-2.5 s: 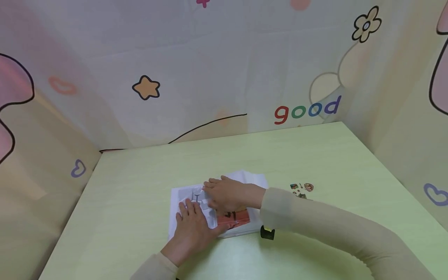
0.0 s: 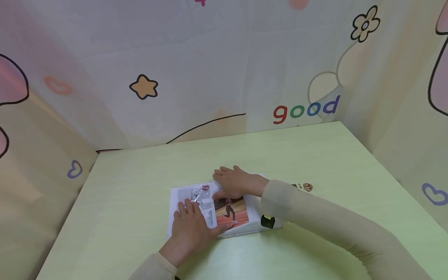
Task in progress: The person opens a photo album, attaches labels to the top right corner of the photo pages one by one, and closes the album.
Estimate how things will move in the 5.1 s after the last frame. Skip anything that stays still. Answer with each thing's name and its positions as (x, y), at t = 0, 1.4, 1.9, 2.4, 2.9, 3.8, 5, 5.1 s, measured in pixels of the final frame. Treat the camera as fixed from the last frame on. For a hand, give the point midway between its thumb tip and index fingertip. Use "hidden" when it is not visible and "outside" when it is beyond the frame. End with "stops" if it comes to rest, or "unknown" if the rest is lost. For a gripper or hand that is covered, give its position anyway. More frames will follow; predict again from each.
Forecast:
left hand: (214, 208) (237, 200) (250, 197) (264, 193) (279, 192) (288, 194) (288, 199) (288, 199)
right hand: (216, 183) (260, 170) (274, 176) (286, 181) (294, 184) (302, 184) stops

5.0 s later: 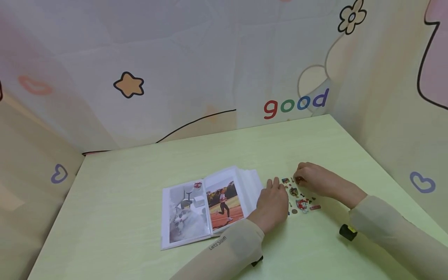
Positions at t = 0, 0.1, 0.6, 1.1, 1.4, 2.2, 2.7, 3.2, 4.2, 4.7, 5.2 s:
small round cartoon sticker: (298, 180) (298, 180) (299, 179) (301, 179) (302, 180) (304, 181) (308, 178) (305, 179) (305, 178) (297, 175) (276, 172)
left hand: (280, 194) (280, 194) (280, 193) (282, 193) (283, 193) (282, 191) (281, 191) (282, 193) (284, 200) (271, 185) (236, 184)
right hand: (294, 180) (294, 180) (296, 181) (296, 181) (297, 181) (302, 179) (306, 176) (304, 176) (303, 174) (294, 171) (274, 167)

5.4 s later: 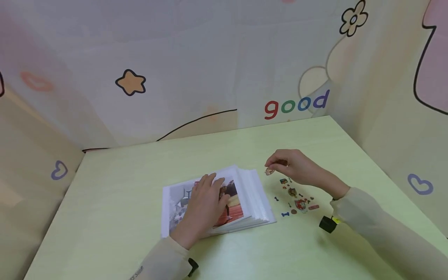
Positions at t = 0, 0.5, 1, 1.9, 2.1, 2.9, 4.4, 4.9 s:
small round cartoon sticker: (270, 171) (256, 170) (249, 171) (236, 173) (236, 173) (234, 176) stops
left hand: (229, 184) (225, 189) (230, 192) (233, 194) stops
right hand: (268, 166) (256, 165) (248, 166) (236, 170) (235, 170) (234, 172) (234, 173) (235, 185)

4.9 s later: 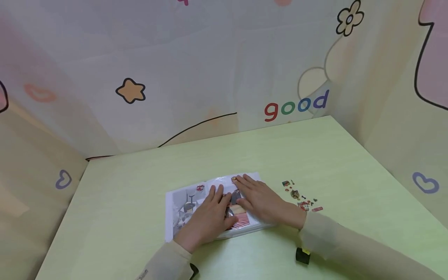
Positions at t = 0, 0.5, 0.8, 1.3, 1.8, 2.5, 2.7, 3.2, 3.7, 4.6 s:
right hand: (237, 188) (239, 184) (239, 183) (240, 178) (236, 188) (237, 181) (237, 179) (237, 187) (237, 196) (238, 182)

